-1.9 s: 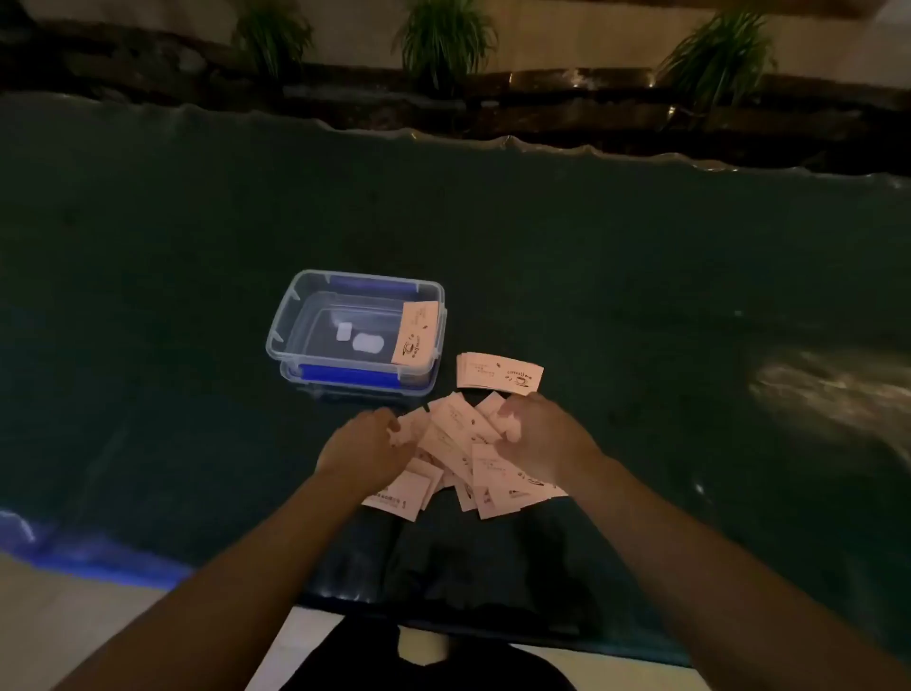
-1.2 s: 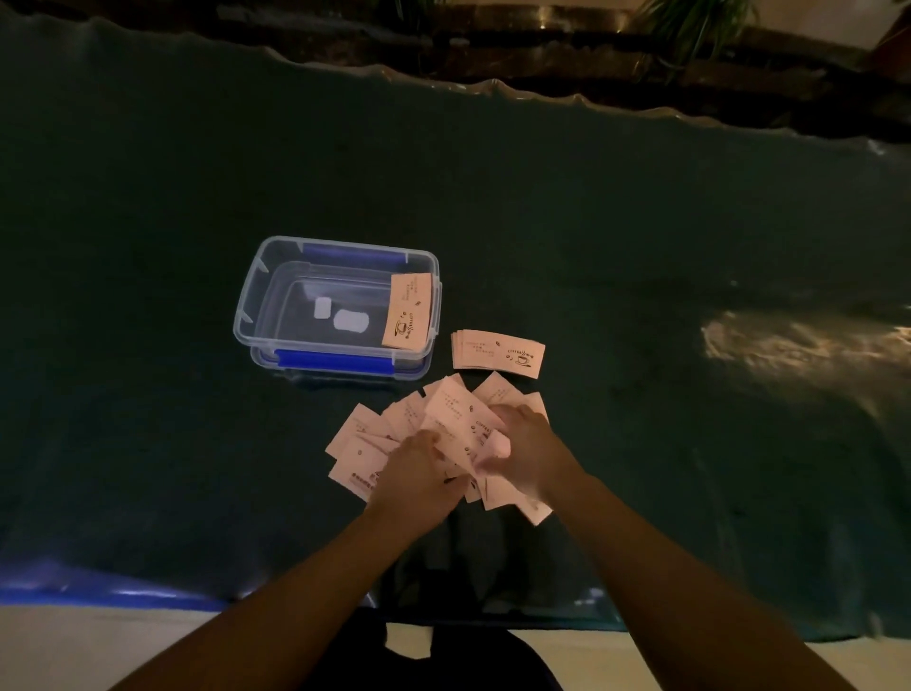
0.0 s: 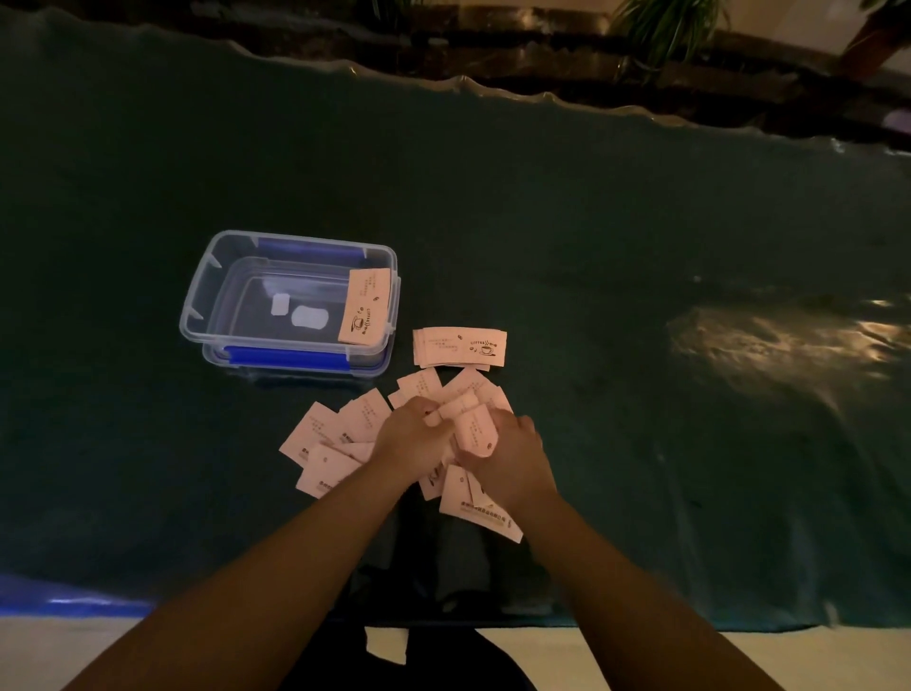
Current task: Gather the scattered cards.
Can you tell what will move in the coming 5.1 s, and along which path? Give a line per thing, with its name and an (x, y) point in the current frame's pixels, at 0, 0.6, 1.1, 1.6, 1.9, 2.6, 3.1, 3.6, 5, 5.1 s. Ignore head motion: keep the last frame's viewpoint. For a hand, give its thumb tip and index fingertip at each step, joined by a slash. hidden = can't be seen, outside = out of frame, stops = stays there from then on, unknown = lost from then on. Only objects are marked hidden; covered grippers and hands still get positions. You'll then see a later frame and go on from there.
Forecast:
large bunch of pink cards: (463, 430) (479, 434) (478, 440) (488, 448) (498, 451) (506, 442) (502, 447) (503, 451) (472, 443) (467, 443)
left hand: (447, 418)/(441, 411) (474, 467)/(458, 425) (458, 499)/(457, 451) (462, 449)/(456, 436) (472, 456)/(473, 446) (474, 438)/(459, 406) (484, 446)/(490, 439) (435, 440)/(417, 408) (449, 450)/(448, 463) (446, 451)/(448, 463)
right hand: (454, 445)/(488, 417) (473, 456)/(502, 421) (474, 455)/(498, 417) (478, 457)/(499, 426) (503, 442)/(503, 446) (508, 428)/(523, 427) (503, 441)/(520, 429) (506, 443)/(511, 434) (477, 430)/(487, 421) (468, 433)/(486, 423)

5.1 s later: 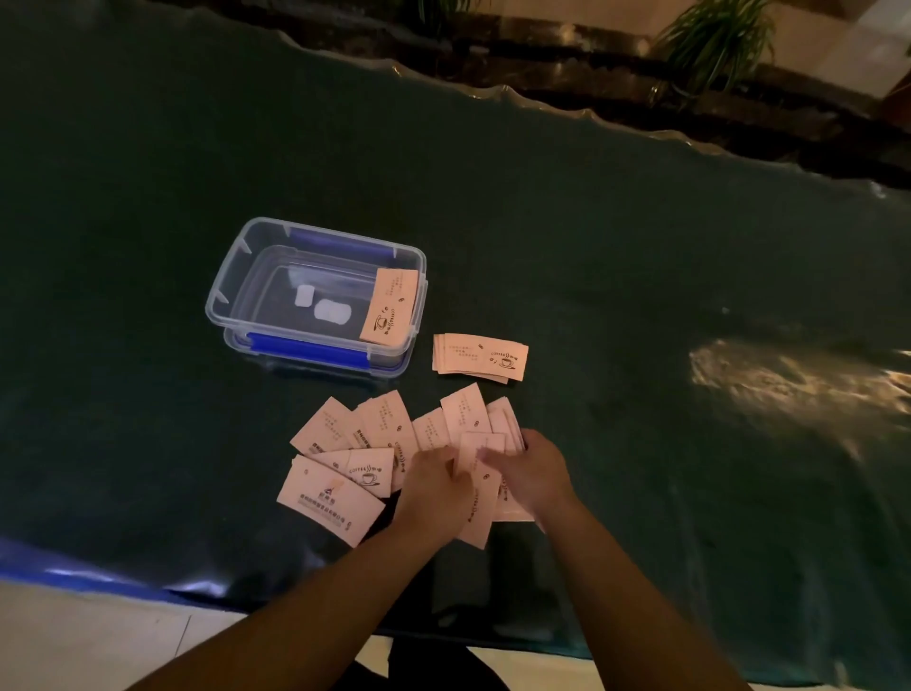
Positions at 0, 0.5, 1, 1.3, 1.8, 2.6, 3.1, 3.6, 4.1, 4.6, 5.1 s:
large bunch of pink cards: (478, 456) (473, 465) (478, 453) (422, 456) (410, 456) (404, 454) (406, 452) (407, 453) (416, 453) stops
left hand: (456, 463)/(457, 475) (458, 467)/(468, 474) (394, 458)/(366, 417) (373, 510)/(274, 444) (369, 502)/(327, 413) (324, 508)/(331, 442) (327, 458)/(303, 410) (370, 449)/(351, 409) (395, 443)/(364, 418) (393, 439)/(378, 429) (358, 441)/(363, 432)
right hand: (480, 446)/(500, 438) (467, 454)/(488, 447) (506, 435)/(512, 428) (443, 437)/(449, 429) (438, 437)/(445, 430) (433, 440)/(437, 433) (441, 445)/(447, 441) (437, 435)/(443, 434) (430, 439)/(447, 432) (430, 435)/(444, 428) (459, 443)/(458, 434)

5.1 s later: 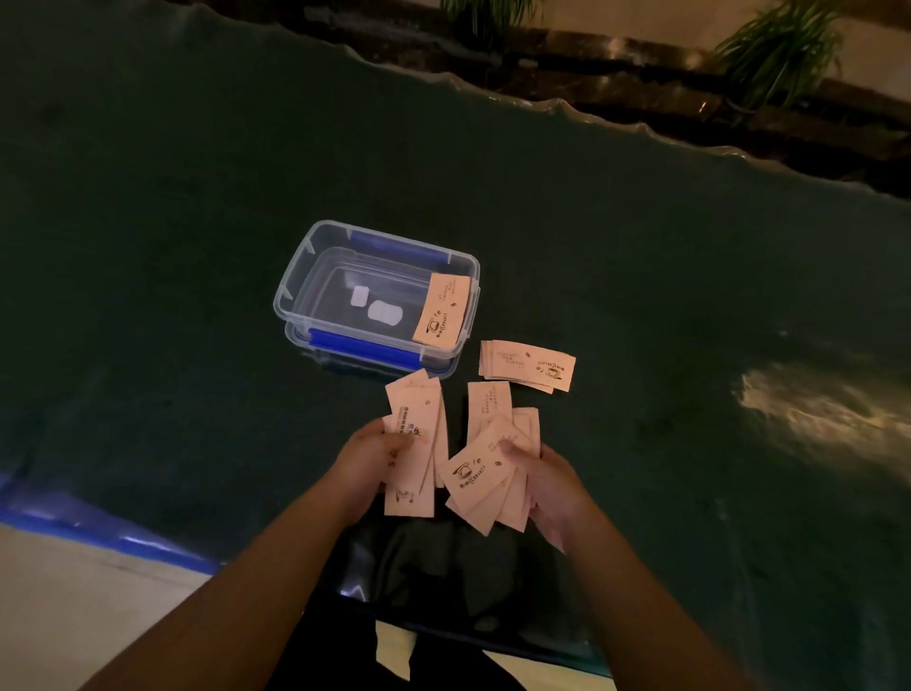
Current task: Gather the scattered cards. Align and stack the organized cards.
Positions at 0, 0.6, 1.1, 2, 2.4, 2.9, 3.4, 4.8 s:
large bunch of pink cards: (467, 456) (478, 457) (502, 457) (485, 449) (540, 382) (544, 361) (534, 362) (537, 383)
left hand: (406, 439)/(411, 431) (467, 442)/(468, 433) (491, 475)/(465, 410) (488, 481)/(492, 422) (529, 389)/(518, 360) (539, 347)/(517, 346) (530, 344)/(487, 350) (550, 432)/(548, 357)
right hand: (503, 449)/(502, 439) (504, 447)/(493, 435) (490, 466)/(491, 423) (505, 493)/(491, 424) (556, 383)/(568, 339) (569, 355)/(565, 359) (556, 353)/(559, 359) (517, 436)/(539, 369)

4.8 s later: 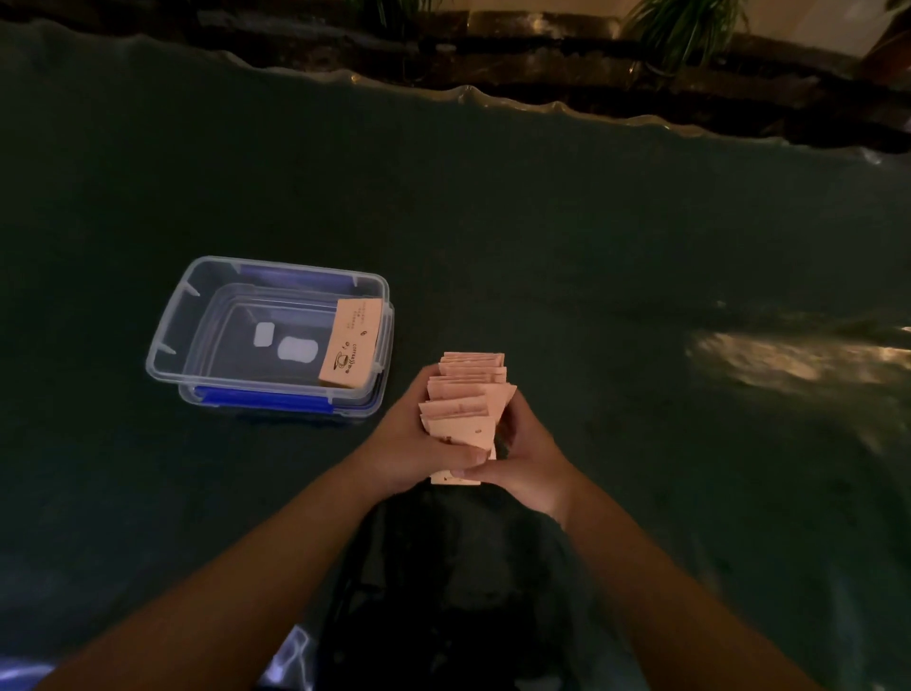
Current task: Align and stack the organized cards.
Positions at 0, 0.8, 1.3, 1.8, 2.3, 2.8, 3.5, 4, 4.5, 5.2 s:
large bunch of pink cards: (464, 410) (456, 418) (452, 425) (449, 425) (450, 421) (437, 414) (464, 422) (471, 433) stops
left hand: (482, 466)/(472, 379) (480, 484)/(443, 361) (481, 485)/(447, 371) (475, 473)/(460, 404) (476, 474)/(453, 378) (467, 459)/(452, 391) (451, 463)/(438, 375) (456, 482)/(438, 379) (460, 475)/(448, 387) (465, 472)/(448, 395)
right hand: (450, 473)/(467, 391) (440, 457)/(478, 384) (454, 411)/(468, 383) (437, 412)/(456, 386) (440, 405)/(453, 379) (413, 415)/(457, 354) (483, 495)/(480, 403) (488, 493)/(514, 396) (483, 482)/(523, 404) (486, 465)/(527, 394)

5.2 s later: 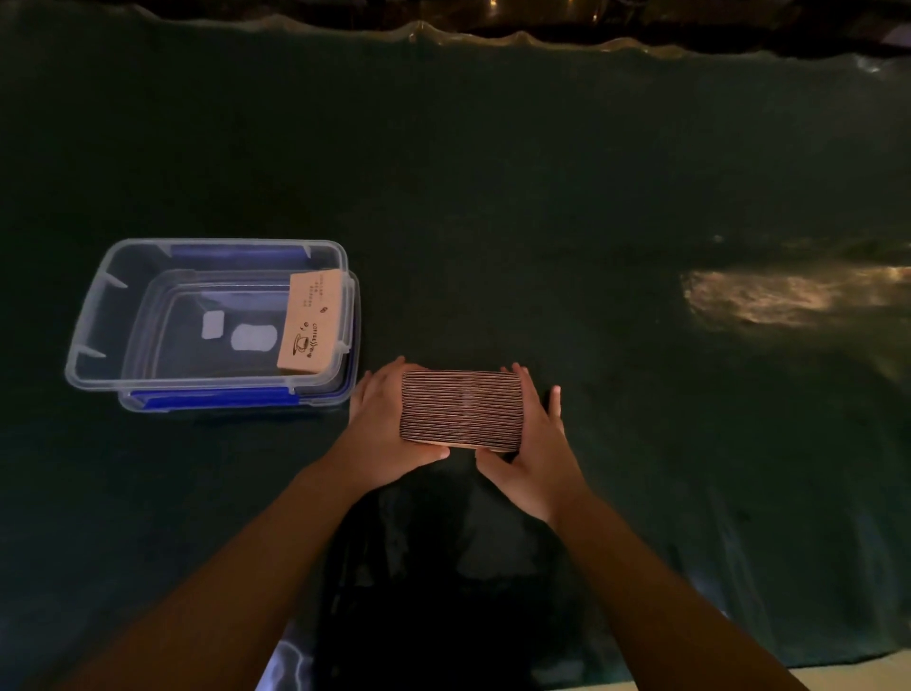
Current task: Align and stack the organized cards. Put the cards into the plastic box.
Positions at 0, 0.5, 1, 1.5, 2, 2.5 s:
large bunch of pink cards: (460, 409) (462, 408) (403, 350) (199, 283) (167, 280) (227, 312)
left hand: (455, 454)/(428, 372) (452, 460)/(432, 375) (382, 374)/(367, 317) (168, 282)/(190, 250) (143, 261)/(178, 257) (227, 296)/(242, 291)
right hand: (476, 443)/(514, 361) (482, 452)/(489, 374) (417, 415)/(437, 367) (210, 331)/(260, 311) (151, 270)/(188, 256) (222, 298)/(234, 287)

